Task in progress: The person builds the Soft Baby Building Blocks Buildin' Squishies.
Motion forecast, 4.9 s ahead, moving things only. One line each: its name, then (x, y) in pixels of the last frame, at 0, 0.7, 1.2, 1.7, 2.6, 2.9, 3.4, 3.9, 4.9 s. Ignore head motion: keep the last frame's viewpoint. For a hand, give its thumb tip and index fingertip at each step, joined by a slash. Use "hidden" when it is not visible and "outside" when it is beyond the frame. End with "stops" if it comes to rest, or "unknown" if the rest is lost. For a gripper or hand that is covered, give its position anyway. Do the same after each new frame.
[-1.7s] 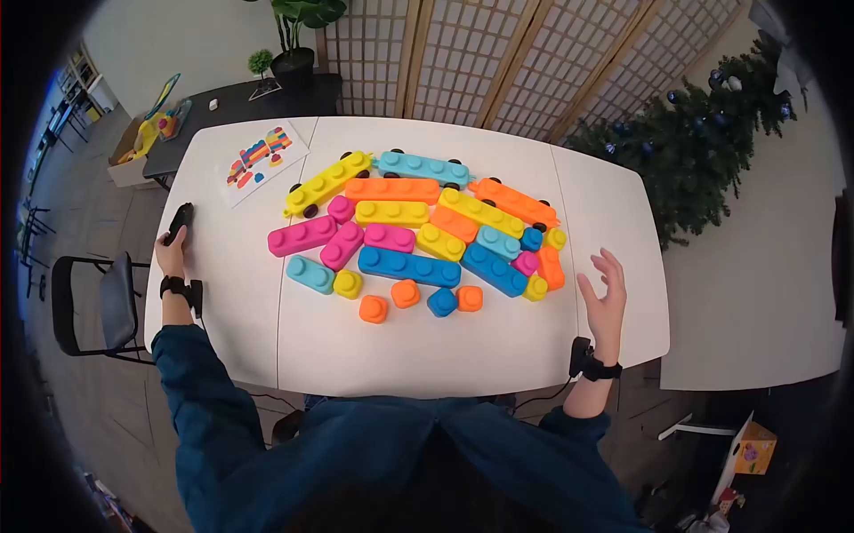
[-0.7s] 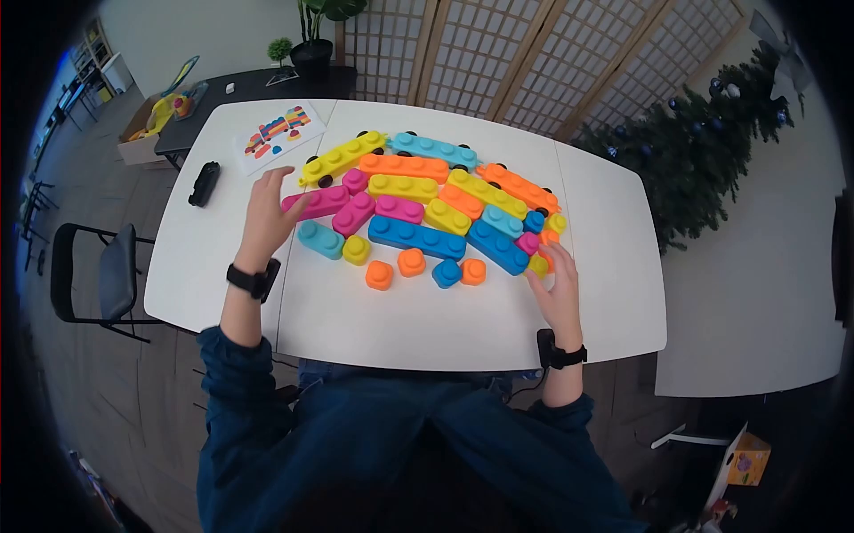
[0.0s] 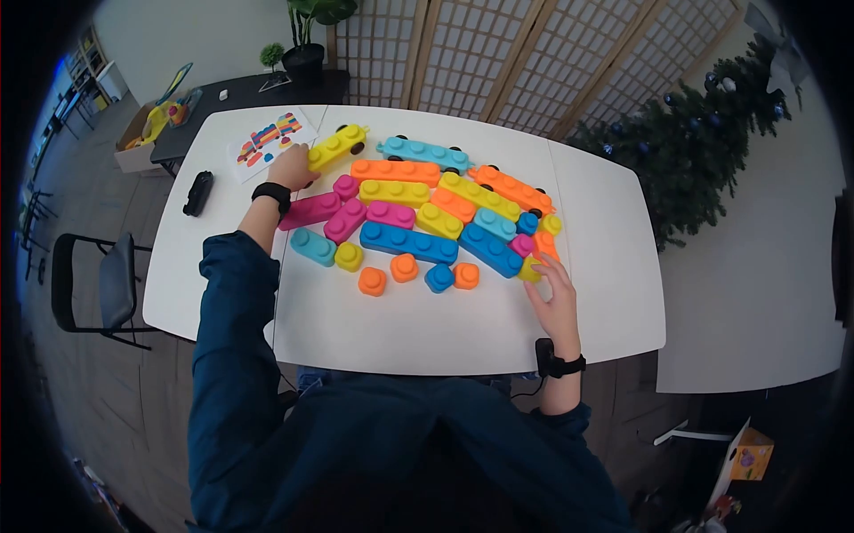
yellow wheeled base block: (327, 151) (437, 312) (427, 300) stops
pink one-stud block: (346, 187) (346, 187) (346, 187) (346, 187) (349, 184) (352, 185) (382, 286) stops
left hand: (317, 174)/(307, 153) (412, 326)/(414, 297) (405, 313)/(411, 277) (402, 309)/(400, 277) (350, 178)/(336, 171) (352, 182)/(346, 169) (377, 289)/(382, 272) (386, 292)/(388, 275) (294, 222)/(293, 192)
right hand: (526, 280)/(534, 264) (463, 318)/(469, 291) (460, 305)/(469, 289) (461, 301)/(470, 285) stops

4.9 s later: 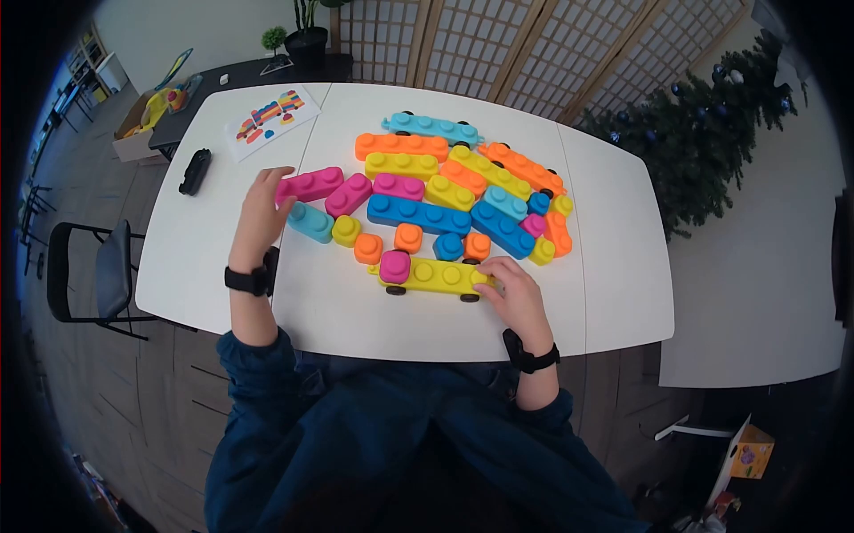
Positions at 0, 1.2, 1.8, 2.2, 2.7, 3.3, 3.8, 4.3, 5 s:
pink three-stud block: (311, 185) (459, 259) (456, 270) (454, 266) (445, 262) stops
left hand: (294, 197)/(294, 165) (413, 270)/(423, 229) (393, 279)/(399, 252) (394, 276)/(398, 249) (393, 271)/(399, 243) (395, 268)/(396, 242) (388, 267)/(392, 238) (382, 262)/(387, 243) (341, 242)/(345, 209)
right hand: (477, 284)/(481, 267) (473, 272)/(484, 232) (470, 288)/(478, 249) (466, 284)/(466, 255) (465, 279)/(466, 253) (461, 297)/(450, 257) (472, 279)/(473, 245) (483, 267)/(485, 252) (477, 268)/(484, 253)

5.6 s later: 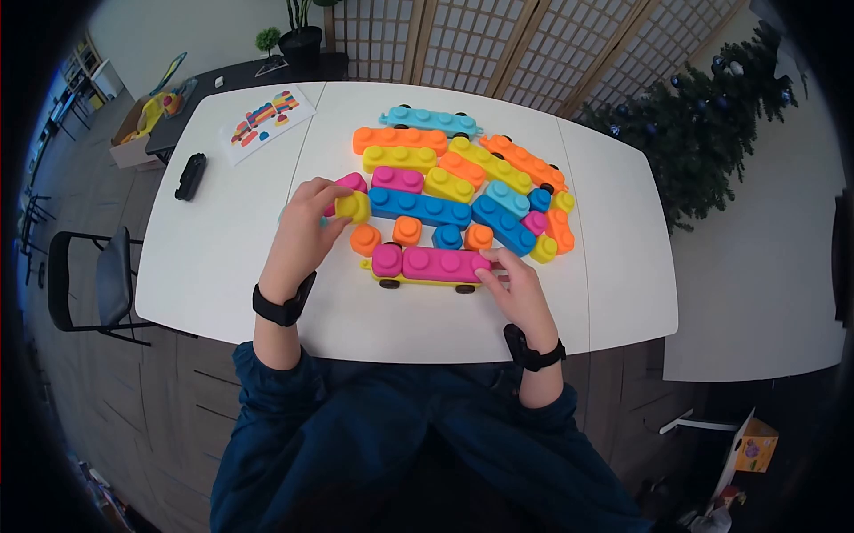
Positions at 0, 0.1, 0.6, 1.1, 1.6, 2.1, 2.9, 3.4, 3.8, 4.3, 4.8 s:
pink three-stud block: (446, 265) (446, 265) (448, 267) (446, 267) (445, 266) (442, 266) (440, 265) (440, 267) (439, 276) stops
yellow one-stud block: (352, 207) (379, 222) (418, 256) (417, 257) stops
light blue two-stud block: (299, 223) (299, 223) (299, 223) (299, 223) (299, 223) (299, 223) (304, 224) (301, 210) (428, 257) (463, 262) (455, 265)
left hand: (344, 220)/(349, 191) (368, 231)/(376, 202) (411, 264)/(423, 236) (413, 267)/(422, 238) (411, 280)/(416, 234) (408, 279)/(414, 236) (285, 229)/(289, 197) (288, 214)/(285, 193) (407, 242)/(411, 212) (401, 266)/(407, 230) (403, 267)/(403, 235)

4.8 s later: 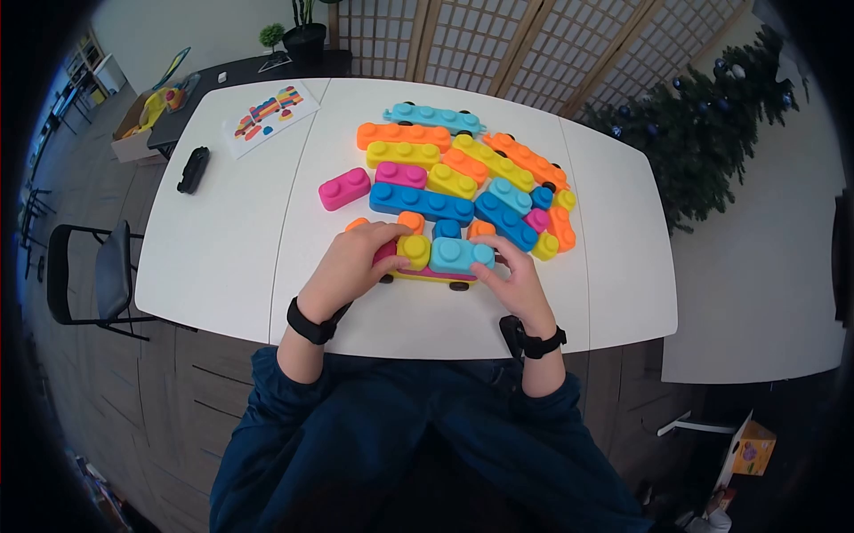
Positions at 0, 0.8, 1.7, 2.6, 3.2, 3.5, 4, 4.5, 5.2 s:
yellow wheeled base block: (423, 278) (425, 279) hidden (410, 278) stops
pink one-stud block: (386, 251) hidden (381, 255) (363, 250) (347, 245) (345, 246) (360, 255) stops
pink three-stud block: (440, 274) (442, 275) hidden (428, 273) (426, 276) stops
yellow one-stud block: (414, 252) (414, 252) (414, 253) (396, 253) stops
light blue two-stud block: (462, 256) (462, 256) hidden (452, 257) (450, 258) (448, 259) (444, 267) stops
orange one-stud block: (356, 224) (356, 224) (364, 233) (426, 249) stops
orange one-stud block: (482, 231) (482, 231) (482, 231) (482, 231) (482, 231) (482, 231) (481, 235) (477, 243) (462, 250)
left hand: (406, 261)/(407, 229) (403, 262)/(407, 231) (357, 244)/(362, 213) (415, 265)/(437, 227) (415, 270)/(427, 225) (416, 272)/(420, 223) (389, 266)/(385, 235) stops

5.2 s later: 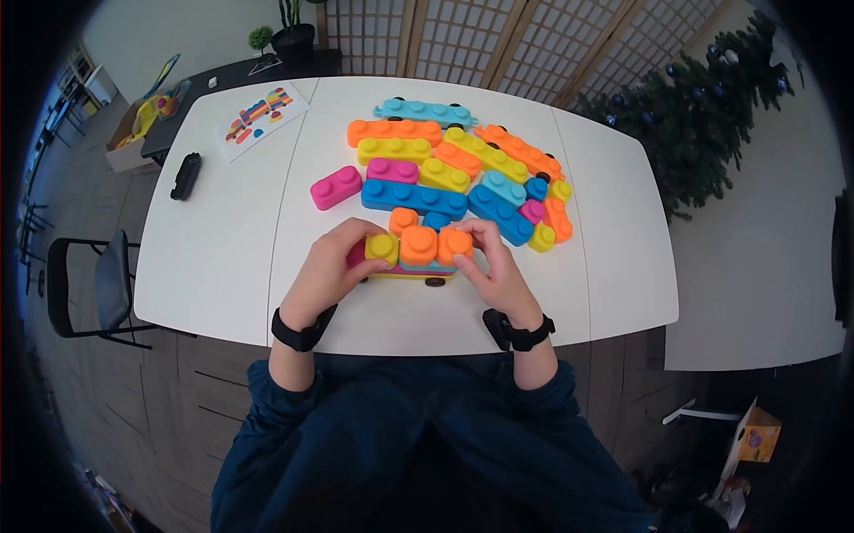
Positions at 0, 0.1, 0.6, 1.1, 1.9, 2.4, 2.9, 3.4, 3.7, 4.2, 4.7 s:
yellow wheeled base block: (399, 277) (399, 276) (397, 277) (382, 275) (312, 179) stops
pink one-stud block: (356, 253) (356, 254) (351, 254) (331, 267) (270, 181) (271, 192) stops
pink three-stud block: (412, 272) (413, 272) (410, 271) (385, 271) (311, 166) stops
yellow one-stud block: (382, 249) (382, 250) (379, 250) (347, 255) (281, 164) stops
light blue two-stud block: (432, 266) (432, 266) (431, 267) (399, 265) (318, 146) stops
orange one-stud block: (418, 245) (418, 245) (415, 244) (382, 243) (299, 135) stops
orange one-stud block: (455, 245) (456, 246) (452, 246) (421, 237) (323, 118) stops
light blue wheeled base block: (426, 112) (426, 112) (426, 112) (426, 112) (426, 112) (426, 112) (416, 109) (419, 105) (435, 139) (426, 256) (428, 258)
left hand: (387, 264)/(378, 233) (385, 267)/(378, 228) (364, 275)/(367, 238) (350, 276)/(348, 243) (292, 189)/(277, 166) (300, 192)/(271, 152) (301, 208)/(288, 187) (317, 219)/(308, 197) (347, 231)/(327, 189) (395, 276)/(396, 232) (391, 276)/(392, 240)
right hand: (452, 255)/(458, 223) (452, 254)/(457, 223) (442, 275)/(448, 236) (425, 266)/(429, 228) (443, 278)/(442, 253) (492, 192)/(498, 165) (446, 114)/(438, 99) (449, 116)/(439, 94) (471, 165)/(465, 129) (460, 271)/(449, 239) (462, 270)/(464, 242)

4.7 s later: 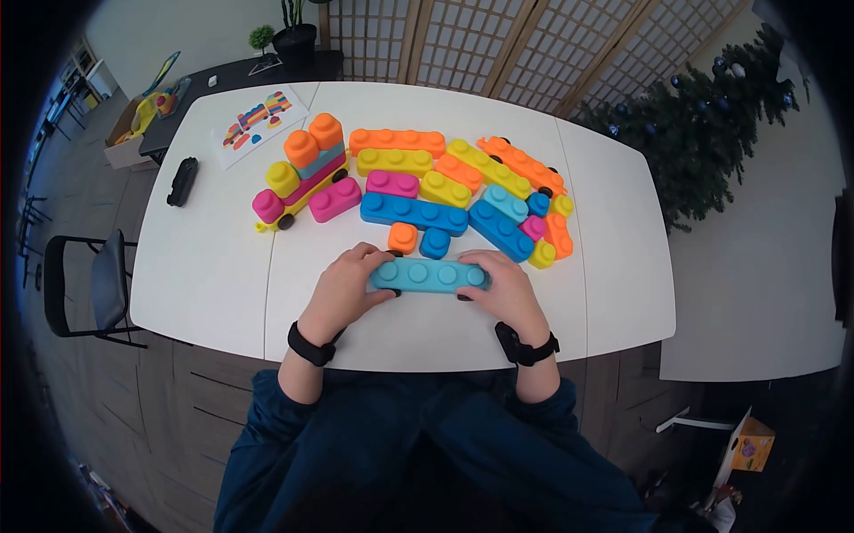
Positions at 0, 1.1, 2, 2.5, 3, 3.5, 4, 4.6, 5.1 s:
orange four-stud block: (398, 141) (398, 141) (396, 141) (438, 142) (436, 268) stops
left hand: (389, 292)/(391, 256) (388, 291)/(388, 256) (387, 293)/(388, 257) (391, 275)/(386, 230) (382, 263)/(383, 234) (394, 277)/(391, 249) (389, 275)/(386, 249) (389, 274)/(385, 251) (430, 245)/(440, 229)
right hand: (460, 287)/(463, 260) (471, 279)/(478, 262) (436, 144)/(436, 132) (497, 164)/(504, 145) (490, 273)/(493, 250) (480, 280)/(485, 258) stops

